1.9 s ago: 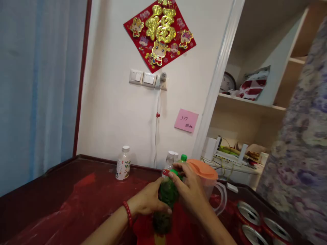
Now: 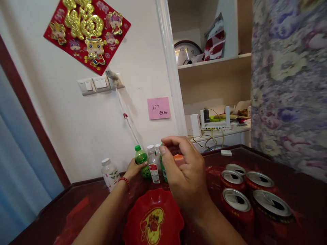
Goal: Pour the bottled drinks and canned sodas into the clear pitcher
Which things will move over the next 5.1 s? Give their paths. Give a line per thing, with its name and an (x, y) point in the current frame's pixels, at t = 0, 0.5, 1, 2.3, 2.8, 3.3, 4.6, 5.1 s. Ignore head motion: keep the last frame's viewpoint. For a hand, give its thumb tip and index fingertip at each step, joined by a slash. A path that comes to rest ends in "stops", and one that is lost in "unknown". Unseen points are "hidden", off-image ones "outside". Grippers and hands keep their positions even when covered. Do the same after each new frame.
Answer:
clear bottle with white leaf-print label: (111, 176) hidden hidden (122, 169) (120, 169) (121, 170) (124, 175) (134, 179)
white bottle cap: (106, 161) hidden hidden (143, 169) (142, 168) (142, 169) hidden hidden
right hand: (167, 148)/(162, 143) (163, 150)/(160, 146) (159, 154)/(154, 150) (142, 174)/(144, 173) (143, 178)/(140, 158) (144, 178)/(138, 161) unknown

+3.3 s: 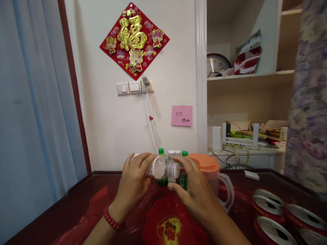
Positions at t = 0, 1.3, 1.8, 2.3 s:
clear bottle with white leaf-print label: (155, 167) (153, 175) (156, 180) (163, 204)
left hand: (145, 172)/(157, 157) (161, 174)/(154, 159) (168, 184)/(162, 167) (174, 213)/(173, 186)

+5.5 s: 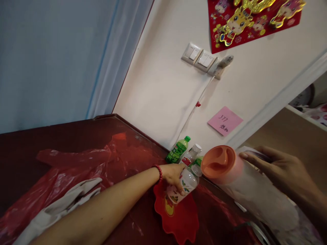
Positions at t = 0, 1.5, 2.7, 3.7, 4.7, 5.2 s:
clear pitcher with orange lid: (250, 189) (253, 185) (250, 179) (251, 179) (248, 179) (246, 178)
right hand: (241, 154)/(247, 157) (244, 151)/(248, 150) (240, 150)/(246, 151) (239, 149)/(243, 148) unknown

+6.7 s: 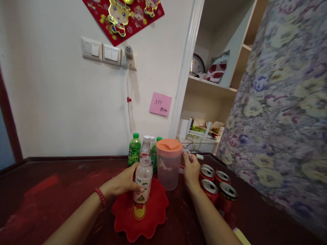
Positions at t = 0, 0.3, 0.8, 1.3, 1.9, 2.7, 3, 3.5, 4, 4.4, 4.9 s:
clear bottle with white leaf-print label: (143, 181) (143, 181) (145, 180) (144, 181) (153, 182) stops
white bottle cap: hidden hidden outside (148, 213) (169, 168) (168, 174) (167, 172) (166, 172) (167, 170) (167, 171) (167, 173)
clear pitcher with orange lid: (169, 165) (175, 159) stops
left hand: (144, 191)/(147, 168) (145, 191)/(148, 168) (148, 192)/(150, 170) (146, 194)/(148, 170) (152, 200)/(156, 175) (153, 202)/(157, 178) (152, 201)/(157, 177) (153, 200)/(156, 178) (152, 198)/(157, 176) (154, 198)/(158, 174) (154, 199)/(157, 177)
right hand: (185, 151)/(184, 157) (189, 154)/(193, 149) (156, 178)/(155, 183) outside (167, 173)/(162, 162) (164, 181)/(163, 171) (161, 178)/(160, 168) (160, 183)/(161, 169) (160, 178)/(160, 166) (172, 178)/(157, 171) (166, 179)/(161, 168)

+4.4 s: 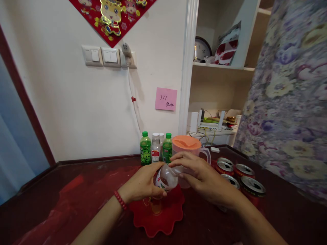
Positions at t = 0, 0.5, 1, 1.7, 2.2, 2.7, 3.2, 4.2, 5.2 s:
clear bottle with white leaf-print label: (166, 178) (166, 178) (166, 178) (166, 178) (165, 177) (166, 178) (167, 178) (128, 152) (131, 162)
white bottle cap: (177, 168) (178, 170) (178, 171) (177, 170) (176, 169) (175, 168) (174, 167) (122, 135) (129, 144)
left hand: (168, 195)/(170, 170) (168, 196)/(170, 174) (167, 196)/(170, 172) (166, 197)/(168, 173) (166, 194)/(168, 172) (167, 194)/(169, 173) (167, 197)/(167, 175) (132, 153)/(124, 145) (135, 160)/(125, 153)
right hand: (184, 174)/(167, 168) (179, 175)/(172, 165) (182, 176)/(170, 167) (176, 182)/(169, 160) (176, 180)/(170, 160) (174, 174)/(172, 165) (171, 169)/(173, 164) (183, 159)/(180, 151) (190, 146)/(195, 165)

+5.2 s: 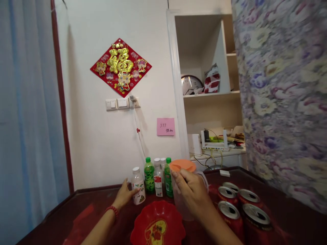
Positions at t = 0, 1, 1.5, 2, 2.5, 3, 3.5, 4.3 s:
clear bottle with white leaf-print label: (138, 188) (132, 203) stops
clear pitcher with orange lid: (184, 186) (184, 186) (184, 186) (184, 186) (184, 186) (184, 186) (184, 186) (191, 189)
right hand: (174, 171)/(182, 188) (170, 192)/(162, 175) (191, 216)/(213, 169) (165, 239)/(170, 183) (161, 208)/(166, 165) (162, 206)/(167, 164) unknown

